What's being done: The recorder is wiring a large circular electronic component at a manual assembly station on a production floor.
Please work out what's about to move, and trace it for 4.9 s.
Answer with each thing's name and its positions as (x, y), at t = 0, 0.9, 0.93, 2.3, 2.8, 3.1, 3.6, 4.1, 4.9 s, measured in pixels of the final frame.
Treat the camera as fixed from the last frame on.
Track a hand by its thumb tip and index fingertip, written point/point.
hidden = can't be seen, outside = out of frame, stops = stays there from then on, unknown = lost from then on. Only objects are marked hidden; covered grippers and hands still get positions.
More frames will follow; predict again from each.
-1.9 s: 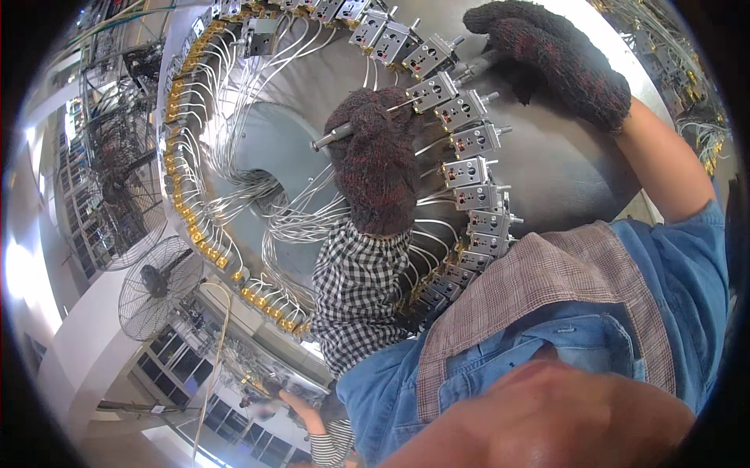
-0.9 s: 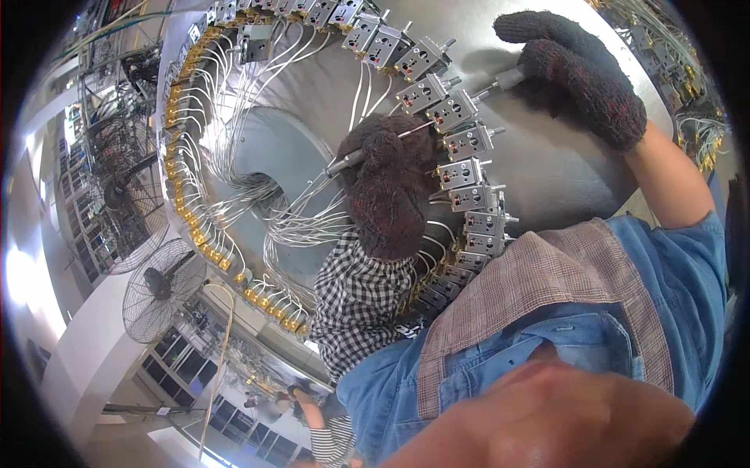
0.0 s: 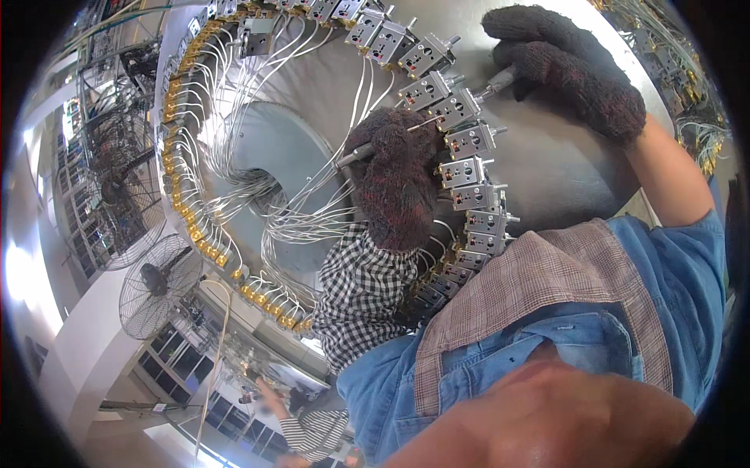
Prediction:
thin metal screwdriver: (367, 150) (371, 146) (370, 146) (372, 147) (370, 146) (371, 156) (379, 164) stops
cylindrical metal socket driver: (503, 80) (512, 80) (510, 78) (512, 76) (510, 77) (539, 84) (537, 124) (535, 119) (529, 122)
left hand: (392, 124)/(407, 124) (414, 121)/(420, 131) (412, 120)/(419, 131) (417, 124)/(413, 141) (394, 126)/(411, 123) (394, 142)/(417, 136) (404, 149)/(422, 144) (400, 147)/(418, 145) (398, 147)/(418, 141)
right hand: (522, 42)/(492, 37) (512, 80)/(482, 41) (515, 66)/(489, 37) (537, 50)/(491, 45) (529, 48)/(504, 24) (564, 97)/(554, 55) (564, 110)/(540, 72) (556, 106)/(532, 72) (561, 116)/(543, 78)

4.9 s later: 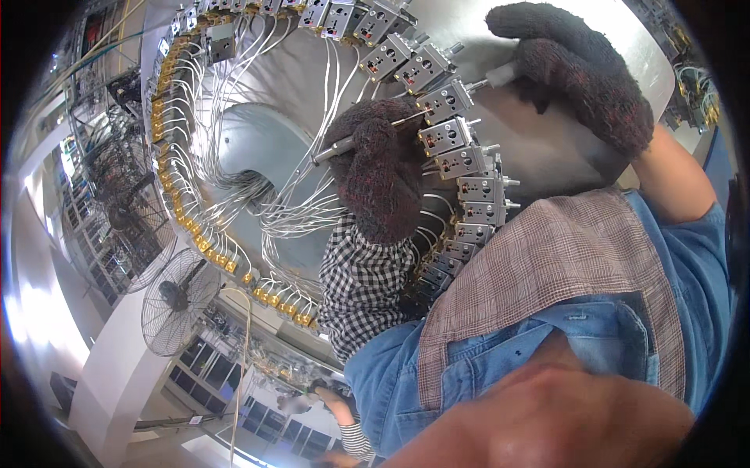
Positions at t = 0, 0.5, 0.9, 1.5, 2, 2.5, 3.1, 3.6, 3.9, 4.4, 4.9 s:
thin metal screwdriver: (347, 143) (348, 142) (350, 142) (342, 153) (342, 166) (337, 154) (338, 166) (338, 167) (340, 165) (340, 166) (359, 193)
cylindrical metal socket driver: (504, 74) (507, 72) (507, 72) (518, 70) (505, 119) (495, 117) (492, 112) (492, 109) (494, 108) (499, 115) (524, 130)
left hand: (364, 122)/(387, 113) (367, 120)/(390, 111) (376, 117)/(389, 112) (352, 131)/(381, 115) (351, 158)/(367, 131) (352, 143)/(368, 131) (351, 154)/(366, 132) (356, 152)/(369, 134) (368, 149)/(374, 132) (360, 148)/(377, 131) (373, 183)/(393, 172)
right hand: (537, 61)/(510, 25) (545, 74)/(522, 33) (536, 50)/(512, 47) (559, 65)/(526, 29) (512, 136)/(499, 100) (502, 133)/(492, 85) (523, 95)/(497, 67) (520, 121)/(502, 90) (524, 104)/(499, 73) (517, 122)/(493, 76) (549, 116)/(529, 83)

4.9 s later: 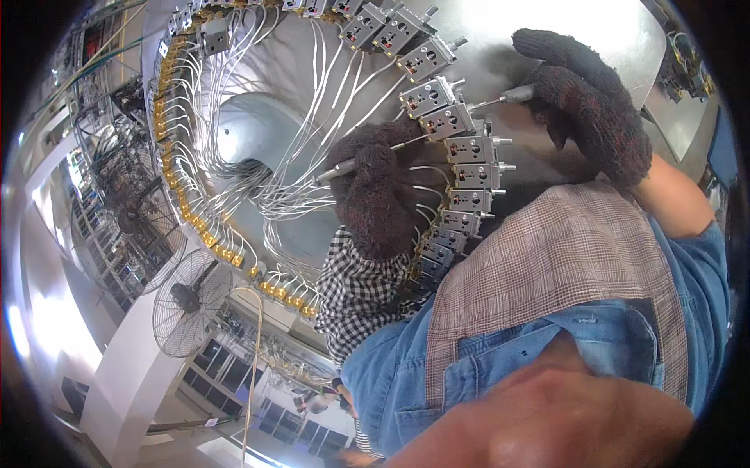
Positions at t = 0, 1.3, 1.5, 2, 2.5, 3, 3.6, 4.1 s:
cylindrical metal socket driver: (520, 94) (506, 94) stops
left hand: (363, 154)/(383, 142) (378, 134)/(395, 131) (373, 137)/(391, 133) (379, 138)/(403, 130) (376, 135)/(395, 133) (378, 137)/(397, 132) (371, 134)/(393, 134) (374, 139)/(395, 134)
right hand: (543, 74)/(520, 47) (524, 119)/(512, 56) (535, 105)/(514, 45) (528, 116)/(506, 65) (522, 114)/(505, 57) (526, 95)/(511, 45) (535, 82)/(509, 46) (523, 107)/(508, 52)

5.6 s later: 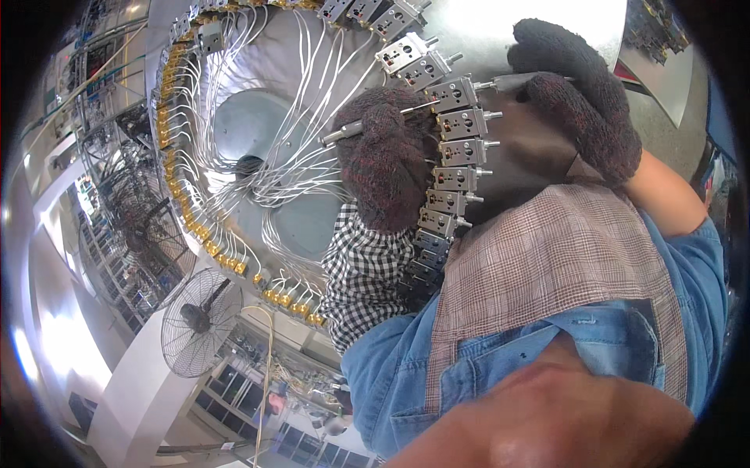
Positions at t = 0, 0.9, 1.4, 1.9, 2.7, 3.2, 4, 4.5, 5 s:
thin metal screwdriver: (354, 128) (354, 122) (356, 119) (355, 120) (356, 121) (352, 127) (361, 147) (362, 140) (361, 138)
cylindrical metal socket driver: (514, 82) (511, 78) (511, 78) (512, 80) (508, 80) (509, 79) (513, 112) stops
left hand: (398, 113)/(398, 104) (422, 107)/(415, 102) (423, 108)/(410, 98) (386, 110)/(397, 95) (406, 102)/(398, 93) (390, 109)/(394, 105) (397, 135)/(403, 124) (417, 129)/(408, 117) (407, 130)/(407, 114)
right hand: (542, 79)/(524, 35) (540, 74)/(518, 35) (536, 52)/(515, 38) (542, 60)/(519, 33) (532, 64)/(511, 41) (537, 68)/(514, 35) (548, 108)/(525, 74) (541, 99)/(520, 73) (540, 115)/(527, 71)

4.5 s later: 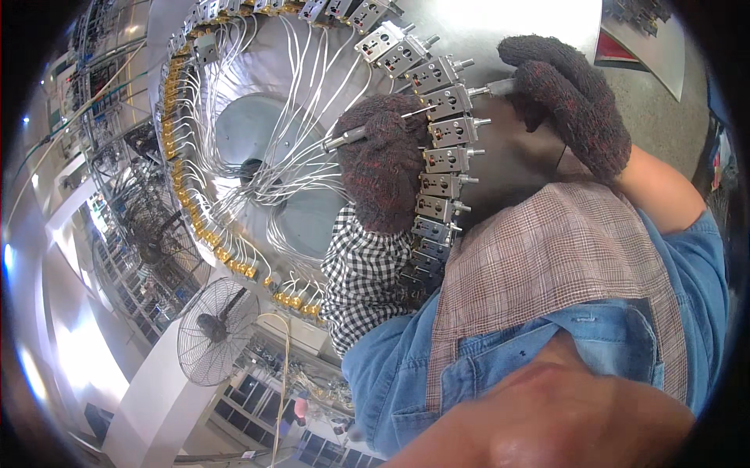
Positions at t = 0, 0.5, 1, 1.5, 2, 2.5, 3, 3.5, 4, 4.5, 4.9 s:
thin metal screwdriver: (356, 133) (353, 130) (353, 130) (356, 128) (352, 124) (351, 149) (354, 152) (355, 150) (357, 147) (357, 142) (354, 138)
cylindrical metal socket driver: (504, 87) (507, 85) (508, 87) (509, 85) (505, 81) (519, 106) (510, 110) (504, 113) (502, 110) (503, 102) (505, 102)
left hand: (411, 118)/(402, 107) (399, 117)/(399, 102) (407, 115)/(400, 99) (401, 116)/(396, 96) (386, 110)/(390, 97) (377, 134)/(385, 117) (385, 139)/(392, 121) (389, 137)/(399, 123) (391, 137)/(401, 119) (415, 131)/(408, 118) (409, 116)/(415, 106)
right hand: (533, 74)/(510, 51) (534, 90)/(514, 46) (541, 71)/(519, 43) (532, 89)/(507, 45) (534, 56)/(513, 37) (550, 94)/(532, 59) (541, 103)/(523, 69) (535, 124)/(517, 93) (530, 105)/(513, 72) (530, 102)/(506, 77) (535, 94)/(513, 65)

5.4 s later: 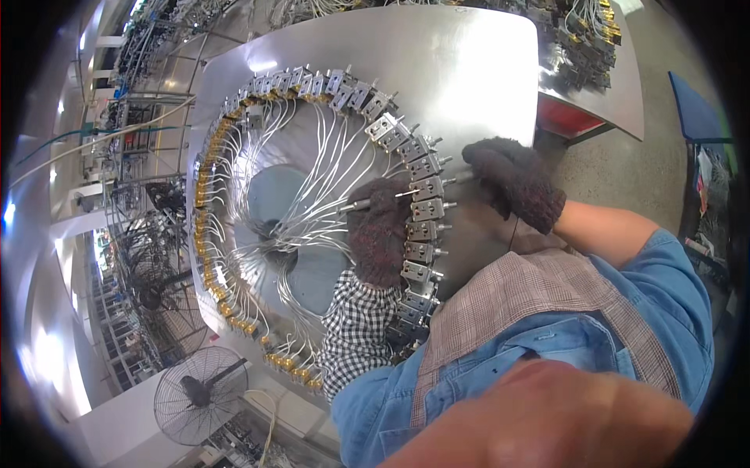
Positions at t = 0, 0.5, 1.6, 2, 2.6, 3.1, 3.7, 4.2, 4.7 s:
thin metal screwdriver: (364, 204) (359, 199) (361, 221) (362, 218) stops
cylindrical metal socket driver: (465, 175) (465, 170) (469, 198) stops
left hand: (396, 189)/(411, 186) (373, 184)/(392, 180) (383, 209)/(401, 204) (404, 214)/(412, 204) (401, 209)/(413, 200) (409, 214)/(408, 199) (415, 220)/(412, 201) (406, 215)/(408, 203) (411, 211)/(410, 195)
right hand: (480, 153)/(473, 158) (485, 156)/(471, 143) (490, 190)/(475, 173) (492, 192)/(479, 168) (497, 194)/(484, 169) (490, 199)/(480, 169) (498, 195)/(484, 170) (496, 203)/(476, 181) (491, 184)/(478, 162)

